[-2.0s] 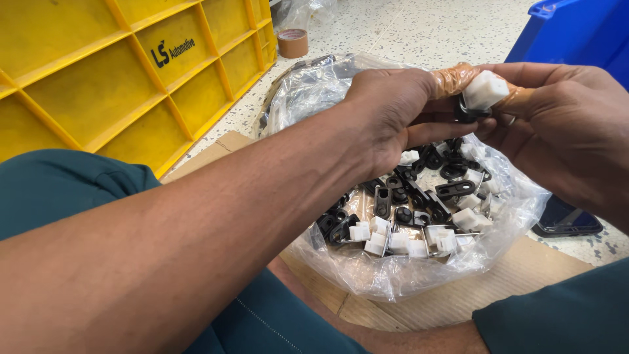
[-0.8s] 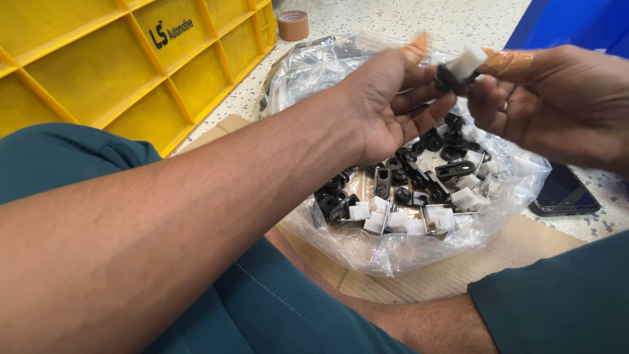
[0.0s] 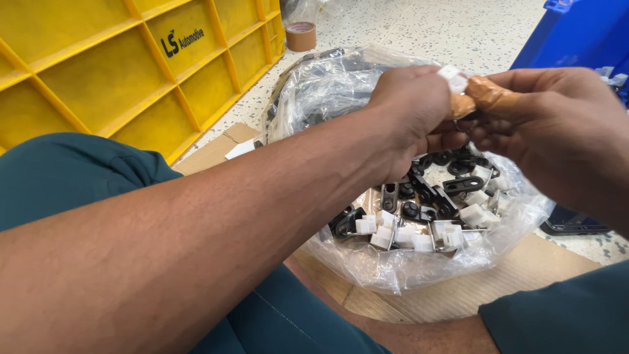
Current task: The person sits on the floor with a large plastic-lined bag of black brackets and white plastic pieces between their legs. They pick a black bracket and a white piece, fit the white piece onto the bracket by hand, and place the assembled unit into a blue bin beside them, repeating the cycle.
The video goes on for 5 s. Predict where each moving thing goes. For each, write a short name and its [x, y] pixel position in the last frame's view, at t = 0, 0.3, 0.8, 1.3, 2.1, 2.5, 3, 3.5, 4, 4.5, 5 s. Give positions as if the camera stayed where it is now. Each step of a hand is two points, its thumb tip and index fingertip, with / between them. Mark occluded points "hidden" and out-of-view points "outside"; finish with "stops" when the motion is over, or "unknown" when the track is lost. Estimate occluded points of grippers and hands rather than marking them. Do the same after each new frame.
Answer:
white plastic piece with metal tab: [452, 79] [460, 80] [474, 82] [471, 76] hidden hidden hidden hidden hidden hidden hidden
black bracket: [466, 118] [481, 108] [495, 115] [497, 104] hidden hidden hidden hidden hidden hidden hidden
white plastic piece with metal tab: [404, 237] [404, 237] [404, 237] [404, 237] [404, 237] [404, 237] [404, 237] [404, 228] [448, 117] [461, 91] hidden
black bracket: hidden hidden hidden hidden hidden hidden hidden [359, 91] [392, 85] [430, 77] [469, 78]
left hand: [454, 95]/[463, 94] [465, 90]/[481, 86] [482, 97]/[498, 97] [472, 95]/[480, 83] [389, 97]/[391, 98] [394, 194]/[379, 186] [389, 189]/[375, 172] [364, 85]/[365, 92] [415, 115]/[412, 125] [433, 103]/[437, 94] [447, 79]/[456, 65]
right hand: [486, 87]/[468, 97] [498, 75]/[479, 85] [497, 75]/[472, 75] [508, 63]/[479, 71] [579, 51]/[553, 49] [417, 220]/[416, 197] [407, 247]/[406, 216] [399, 239]/[394, 214] [453, 138]/[449, 113] [467, 107]/[461, 85] [481, 89]/[459, 96]

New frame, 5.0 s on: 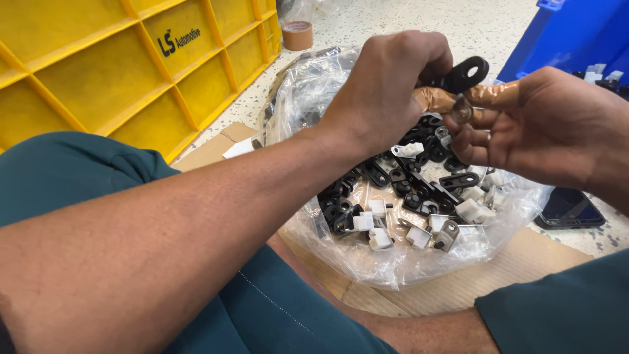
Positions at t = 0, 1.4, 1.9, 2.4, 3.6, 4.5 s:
white plastic piece with metal tab: hidden [458, 82] [480, 75] [488, 98] hidden [465, 74]
black bracket: [464, 76] [454, 101] [470, 96] [476, 117] [462, 109] [487, 105]
left hand: [442, 77]/[451, 64] [452, 81]/[461, 91] [459, 65]/[468, 73] [480, 79]/[481, 93] [449, 89]/[459, 99] [475, 100]/[483, 93]
right hand: [476, 87]/[454, 94] [497, 56]/[472, 67] [498, 62]/[468, 61] [499, 44]/[462, 67] [472, 79]/[460, 87] [490, 70]/[465, 69]

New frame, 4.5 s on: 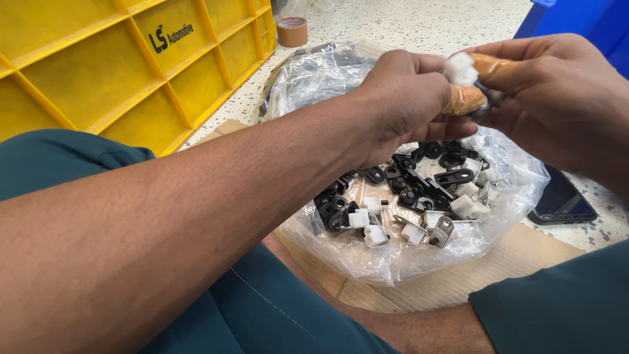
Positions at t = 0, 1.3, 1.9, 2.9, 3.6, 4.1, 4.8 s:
white plastic piece with metal tab: [359, 218] [359, 218] [359, 226] [454, 71] [468, 56] [458, 48] [458, 68]
black bracket: hidden hidden [359, 66] [424, 61] [450, 68] [445, 81] [454, 90]
left hand: [469, 96]/[477, 90] [345, 205]/[352, 187] [366, 65]/[366, 75] [420, 80]/[433, 73] [434, 55]/[439, 82] [428, 69]/[440, 54] [444, 64]/[460, 70]
right hand: [484, 66]/[459, 65] [387, 194]/[377, 176] [383, 224]/[381, 202] [465, 86]/[457, 66] [480, 74]/[471, 57] [481, 63]/[468, 55] [486, 39]/[454, 58]

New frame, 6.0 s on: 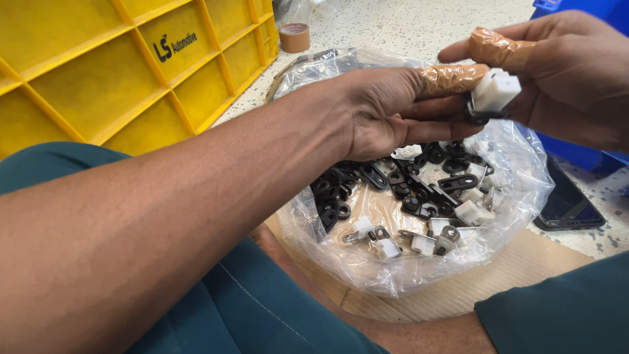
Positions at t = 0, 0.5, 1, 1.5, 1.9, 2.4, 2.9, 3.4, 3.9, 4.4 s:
white plastic piece with metal tab: [495, 90] [496, 107] [470, 86] [447, 66] [462, 75] [466, 69] [486, 40] hidden hidden hidden
black bracket: [482, 112] [482, 130] [477, 115] [472, 102] [491, 106] [489, 105] [496, 61] hidden hidden hidden
white plastic piece with metal tab: [387, 248] [387, 248] [387, 248] [387, 248] [387, 248] [387, 248] [387, 248] [387, 248] [388, 241] [465, 59]
left hand: [476, 74]/[481, 88] [473, 93]/[473, 108] [459, 57]/[452, 77] [447, 78]/[458, 89] [468, 90]/[472, 102] [466, 85]/[471, 88] [435, 94]/[427, 75] [342, 200]/[359, 187] [361, 187]/[365, 169] [415, 71]/[433, 68]
right hand: [487, 40]/[452, 59] [478, 65]/[447, 74] [485, 75]/[463, 87] [480, 69]/[461, 75] [482, 63]/[461, 68] [490, 63]/[462, 69] [517, 50]/[486, 51] [390, 205]/[382, 187] [393, 221]/[396, 212] [494, 79]/[477, 70]

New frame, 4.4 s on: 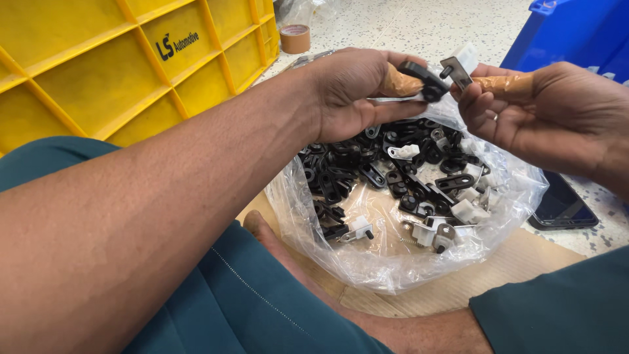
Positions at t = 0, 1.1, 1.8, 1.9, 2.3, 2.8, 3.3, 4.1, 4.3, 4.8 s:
white plastic piece with metal tab: [462, 63] [461, 68] [464, 68] [456, 83] [445, 78] [458, 98] [470, 70] [477, 74] [488, 82] [483, 100]
black bracket: [424, 80] [428, 61] [443, 85] [445, 105] [439, 105] [450, 120] [457, 92] [472, 96] [478, 104] [472, 120]
left hand: [413, 74]/[431, 71] [434, 65]/[442, 75] [435, 77]/[444, 94] [441, 92]/[448, 104] [421, 104]/[426, 85] [447, 87]/[454, 102] [437, 65]/[451, 73] [462, 60]/[480, 70] [471, 64]/[477, 80] [474, 83]/[471, 96]
right hand: [491, 83]/[474, 74] [471, 80]/[465, 69] [471, 84]/[465, 72] [464, 92]/[459, 81] [467, 95]/[459, 86] [482, 75]/[459, 75] [479, 67]/[451, 57] [491, 32]/[451, 59] [489, 44]/[459, 52] [476, 54]/[452, 59]

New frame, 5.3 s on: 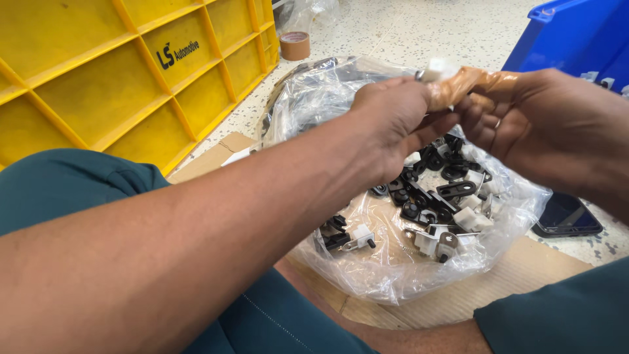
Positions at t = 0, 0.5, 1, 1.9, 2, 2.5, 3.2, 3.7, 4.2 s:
white plastic piece with metal tab: [437, 69] [463, 72] [466, 72] hidden hidden hidden hidden hidden hidden
black bracket: [420, 76] [483, 97] [489, 106] hidden hidden hidden hidden hidden hidden
white plastic piece with metal tab: [362, 236] [362, 236] [362, 236] [362, 236] [372, 221] [421, 149] [456, 85] [463, 62] [460, 87]
black bracket: hidden hidden hidden hidden hidden [357, 84] [415, 108] [433, 50] [477, 66]
left hand: [464, 75]/[458, 81] [470, 85]/[480, 98] [473, 93]/[481, 102] [327, 201]/[349, 213] [328, 202]/[344, 214] [360, 65]/[361, 79] [411, 93]/[411, 109] [426, 69]/[438, 67] [448, 68]/[445, 58]
right hand: [483, 74]/[459, 85] [486, 70]/[471, 79] [482, 58]/[455, 66] [379, 211]/[374, 195] [358, 244]/[352, 220] [420, 163]/[412, 148] [461, 105]/[457, 79] [474, 76]/[466, 60] [489, 79]/[464, 81]

